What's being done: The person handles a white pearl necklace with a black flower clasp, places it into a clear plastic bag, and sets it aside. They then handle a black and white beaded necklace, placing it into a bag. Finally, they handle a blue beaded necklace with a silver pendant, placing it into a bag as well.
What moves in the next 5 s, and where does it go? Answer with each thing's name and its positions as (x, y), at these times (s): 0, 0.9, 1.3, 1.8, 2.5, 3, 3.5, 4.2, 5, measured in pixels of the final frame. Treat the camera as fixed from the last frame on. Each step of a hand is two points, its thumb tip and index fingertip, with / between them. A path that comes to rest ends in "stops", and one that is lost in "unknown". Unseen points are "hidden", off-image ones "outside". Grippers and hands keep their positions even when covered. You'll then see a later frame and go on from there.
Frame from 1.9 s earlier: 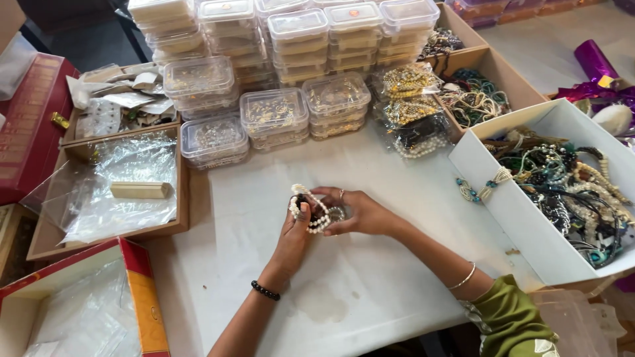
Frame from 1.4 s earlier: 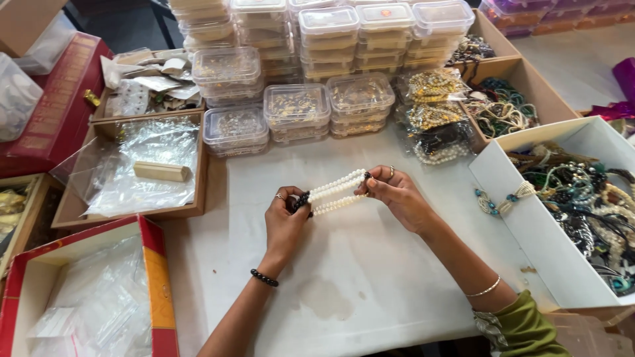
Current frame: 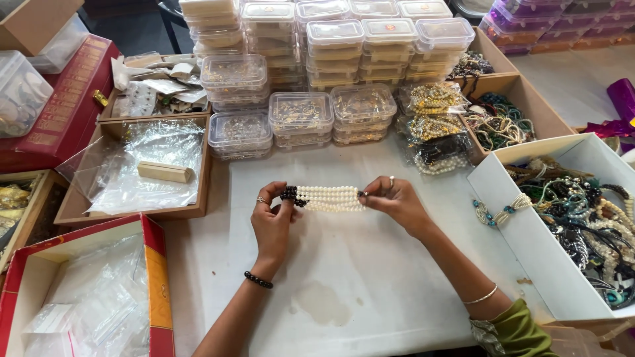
white pearl strands with black beads: (325, 198) (336, 196) (337, 203) (332, 209) (327, 206) (328, 209) (351, 222) (340, 234) (320, 247)
left hand: (289, 195)/(285, 186) (298, 199)/(302, 213) (291, 198)/(309, 225) (277, 196)/(299, 227) (272, 200)/(294, 222) (277, 201)/(299, 227) (323, 215)/(330, 205) (341, 228)/(352, 232) (307, 207)/(328, 212)
right hand: (366, 197)/(367, 195) (400, 167)/(381, 185) (406, 161)/(386, 188) (386, 186)/(381, 195) (372, 193)/(370, 192) (370, 199)/(386, 192) (376, 216)/(394, 207) (361, 204)/(369, 200) (313, 263)/(301, 233)

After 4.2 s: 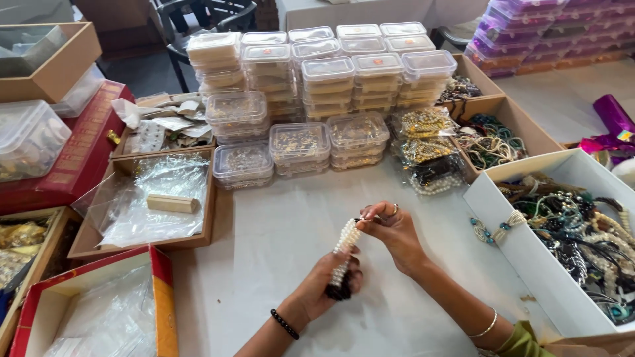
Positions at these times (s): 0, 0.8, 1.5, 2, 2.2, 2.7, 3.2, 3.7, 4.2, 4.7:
white pearl strands with black beads: (344, 256) (325, 269) (322, 267) (350, 232) (352, 235) (355, 237) (350, 235) (381, 212) stops
clear plastic bag: hidden hidden hidden hidden hidden hidden (176, 132) (311, 230) (318, 221) (312, 209)
left hand: (345, 250)/(356, 254) (311, 231)/(331, 235) (291, 234)/(324, 225) (314, 255)/(328, 244) (286, 287)/(293, 275) (203, 194)/(181, 192) (189, 146)/(174, 143) (295, 230)/(288, 211) (302, 260)/(306, 242) (307, 280)/(319, 239)
right hand: (363, 226)/(370, 222) (318, 285)/(306, 255) (319, 293)/(307, 261) (360, 227)/(340, 214) (363, 223)/(339, 217) (365, 223)/(339, 220) (359, 222)/(335, 216) (394, 204)/(376, 191) (390, 203)/(370, 193) (388, 204)/(370, 195)

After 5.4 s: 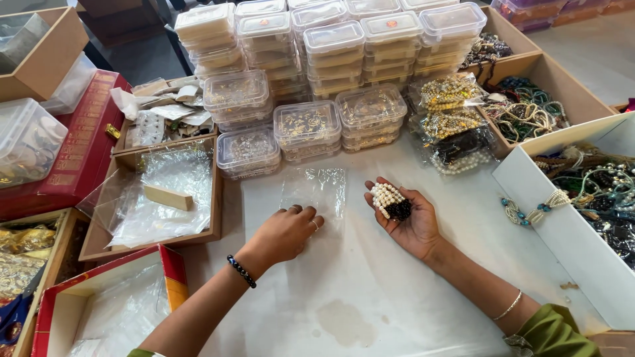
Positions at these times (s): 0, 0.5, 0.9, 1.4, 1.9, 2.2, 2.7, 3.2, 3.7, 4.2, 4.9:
white pearl strands with black beads: (390, 200) (389, 201) (387, 202) (355, 239) (349, 247) (346, 246) (346, 247) (345, 242) (343, 243) (363, 233) (375, 214)
clear plastic bag: (314, 196) (311, 197) (315, 205) (296, 223) (296, 223) (296, 223) (296, 223) (296, 223) (296, 223) (313, 215) (328, 225)
clear plastic bag: hidden hidden hidden hidden (93, 206) (93, 201) (116, 191) (100, 193) (103, 185) (107, 195) (115, 213)
left hand: (300, 241)/(316, 224) (314, 230)/(308, 231) (317, 231)/(315, 230) (307, 247)/(317, 235) (141, 218)/(112, 231) (149, 210)/(134, 210) (154, 199)/(111, 184) (130, 198)/(95, 215) (137, 197)/(100, 202) (317, 270)/(315, 242) (336, 257)/(337, 254)
right hand: (400, 189)/(378, 178) (400, 188)/(378, 179) (399, 188)/(378, 179) (355, 221)/(336, 219) (347, 229)/(327, 229) (343, 229)/(324, 226) (344, 229)/(323, 224) (343, 228)/(323, 220) (341, 226)/(321, 220) (369, 211)/(341, 209) (376, 211)/(364, 189)

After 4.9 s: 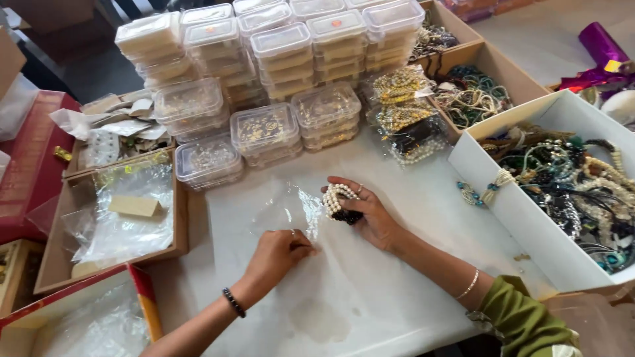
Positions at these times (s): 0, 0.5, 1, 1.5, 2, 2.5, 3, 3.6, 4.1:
white pearl strands with black beads: (341, 202) (312, 221) (307, 221) (305, 233) (304, 245) (299, 212) (293, 221) (278, 209) (274, 211)
clear plastic bag: (293, 216) (280, 216) (291, 211) (268, 199) (257, 214) (257, 212) (255, 213) (245, 207) (244, 214)
left hand: (310, 249)/(311, 245) (315, 247)/(312, 247) (302, 236)/(300, 233) (297, 231)/(291, 228) (292, 229)/(288, 220) (303, 227)/(300, 223) (297, 261)/(287, 234) (279, 257)/(294, 237) (281, 257)/(292, 234)
right hand: (342, 199)/(329, 180) (312, 226)/(306, 216) (326, 240)/(306, 230) (296, 284)/(303, 243) (322, 272)/(311, 248) (308, 266)/(310, 234) (316, 258)/(308, 254) (304, 272)/(299, 242) (310, 270)/(302, 227)

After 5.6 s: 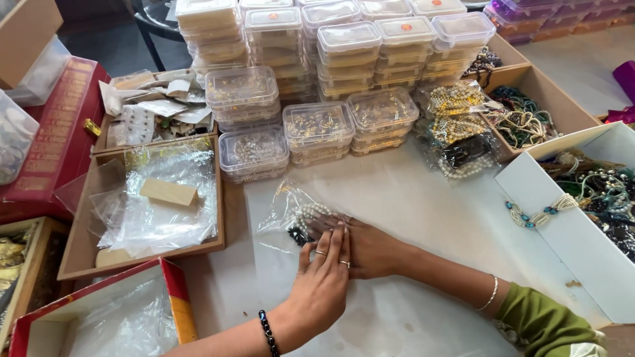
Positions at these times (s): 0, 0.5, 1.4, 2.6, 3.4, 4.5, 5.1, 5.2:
white pearl strands with black beads: (308, 218) (292, 213) (277, 209) (272, 204) (282, 209) (338, 246) (377, 253) (372, 248)
clear plastic bag: (296, 218) (292, 216) (284, 216) (281, 213) (286, 218) (354, 258) (368, 231) (363, 232)
left hand: (333, 283)/(341, 239) (333, 275)/(338, 229) (315, 282)/(310, 246) (326, 280)/(317, 252) (300, 265)/(303, 250) (332, 304)/(340, 287) (325, 251)/(324, 253) (323, 248)/(323, 251)
right hand: (334, 268)/(313, 233) (321, 267)/(302, 240) (299, 269)/(284, 246) (305, 249)/(302, 218) (375, 247)/(370, 215) (400, 241)/(371, 243) (409, 224)/(409, 224) (408, 223)/(408, 223)

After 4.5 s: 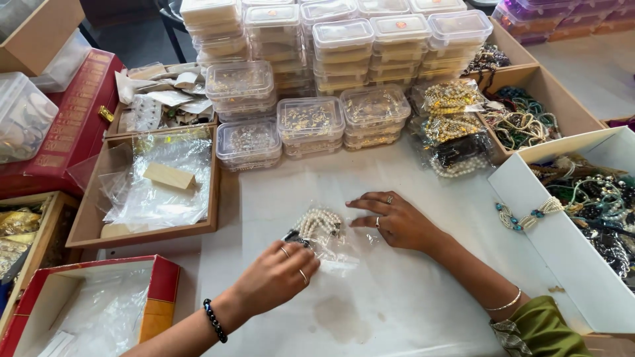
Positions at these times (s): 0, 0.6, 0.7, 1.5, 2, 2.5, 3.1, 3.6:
white pearl strands with black beads: (316, 224) (352, 233) (349, 229) (350, 228) (356, 225) (354, 226) (352, 227) (349, 231)
clear plastic bag: (329, 236) (345, 211) (342, 213) (340, 199) (345, 204) (343, 200) (346, 220) (347, 223)
left hand: (306, 276)/(314, 261) (301, 227)/(301, 229) (301, 225)/(302, 229) (308, 220)/(315, 222) (303, 223)/(300, 221) (314, 232)/(317, 224) (314, 227)/(314, 217) (323, 247)/(324, 217)
right hand: (381, 226)/(352, 225) (388, 208)/(388, 208) (387, 207)/(387, 207) (380, 201)/(387, 193) (387, 200)/(386, 199) (383, 207)/(382, 198) (381, 206)/(383, 200) (373, 209)/(371, 209)

